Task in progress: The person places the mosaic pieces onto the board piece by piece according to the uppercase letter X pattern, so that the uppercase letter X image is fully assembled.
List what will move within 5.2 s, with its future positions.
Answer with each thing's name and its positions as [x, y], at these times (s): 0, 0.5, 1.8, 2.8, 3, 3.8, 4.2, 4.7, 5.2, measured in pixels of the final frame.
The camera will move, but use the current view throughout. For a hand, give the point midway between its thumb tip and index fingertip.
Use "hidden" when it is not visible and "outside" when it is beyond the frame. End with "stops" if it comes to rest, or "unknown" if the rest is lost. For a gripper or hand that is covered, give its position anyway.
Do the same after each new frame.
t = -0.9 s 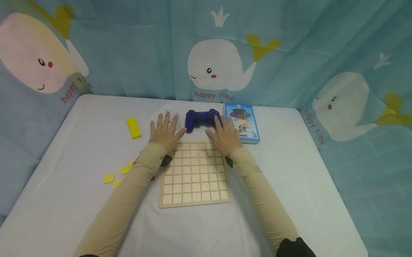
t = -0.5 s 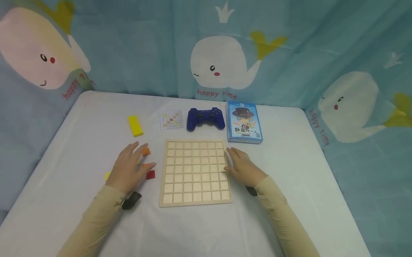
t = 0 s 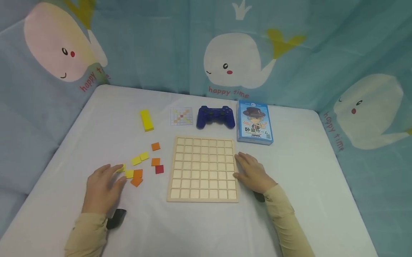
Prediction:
orange square tile: [136, 181] [136, 182] [182, 146] [188, 149] stops
left hand: [117, 175] [131, 184] [179, 148] [185, 151] [185, 151] [131, 153] [96, 167] [103, 172] [111, 174]

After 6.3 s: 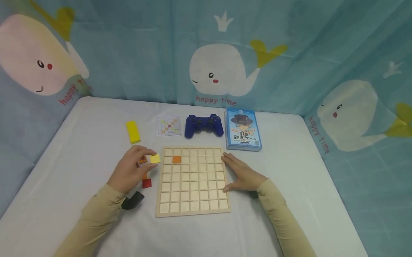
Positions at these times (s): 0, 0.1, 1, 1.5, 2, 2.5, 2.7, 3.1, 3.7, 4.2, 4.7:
yellow square tile: [155, 158] [171, 157] [210, 160] stops
orange square tile: [123, 190] [123, 190] [123, 190] [123, 190] [123, 190] [123, 190] [123, 190] [123, 191] [125, 191] [129, 190] [166, 167]
left hand: [150, 162] [167, 161] [207, 161] [207, 161] [196, 160] [118, 189] [115, 191] [116, 193] [116, 194] [125, 193] [162, 170]

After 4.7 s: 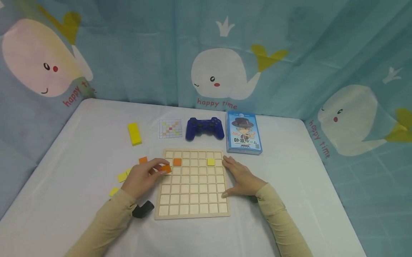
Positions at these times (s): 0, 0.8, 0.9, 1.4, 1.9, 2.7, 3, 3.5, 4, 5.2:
orange square tile: [166, 168] [185, 169] stops
yellow square tile: [114, 191] [114, 191] [114, 191] [114, 191] [115, 192] [116, 192] [119, 193] [120, 193] [158, 173] [203, 170]
left hand: [162, 171] [181, 170] [182, 170] [183, 170] [149, 176] [110, 197] [111, 196] [114, 197] [154, 175] [198, 172]

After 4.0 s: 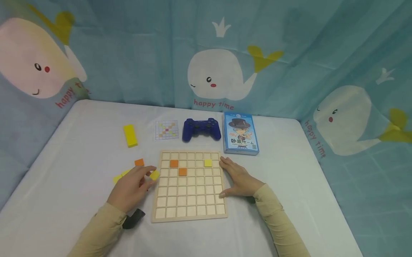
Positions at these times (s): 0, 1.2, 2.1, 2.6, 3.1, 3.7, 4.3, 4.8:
yellow square tile: [154, 175] [200, 171] stops
yellow square tile: [117, 178] [117, 178] [117, 178] [117, 178] [117, 178] [118, 179] [123, 177] [174, 176]
left hand: [150, 177] [196, 174] [197, 174] [184, 170] [117, 177] [114, 183] [120, 181] [171, 180]

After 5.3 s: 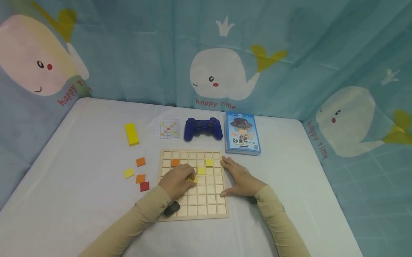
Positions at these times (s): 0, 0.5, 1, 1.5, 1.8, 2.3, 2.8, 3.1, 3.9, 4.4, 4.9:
red square tile: [145, 186] [145, 186] [145, 186] [145, 186] [145, 186] [145, 186] [144, 188] [145, 190] [179, 189] [183, 190] [184, 190]
left hand: [189, 184] [189, 185] [189, 185] [161, 173] [135, 182] [138, 192] [138, 192] [139, 194] [173, 195] [179, 195] [181, 194]

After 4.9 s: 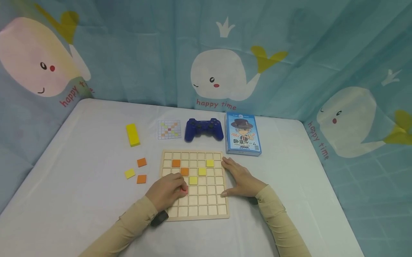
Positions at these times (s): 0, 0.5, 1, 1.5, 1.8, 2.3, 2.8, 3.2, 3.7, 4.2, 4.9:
orange square tile: [142, 162] [142, 162] [142, 162] [141, 163] [141, 162] [174, 168] [200, 191] stops
left hand: [181, 195] [167, 179] [137, 162] [136, 165] [137, 164] [170, 172] [198, 193] [199, 193] [200, 193] [201, 193] [134, 179]

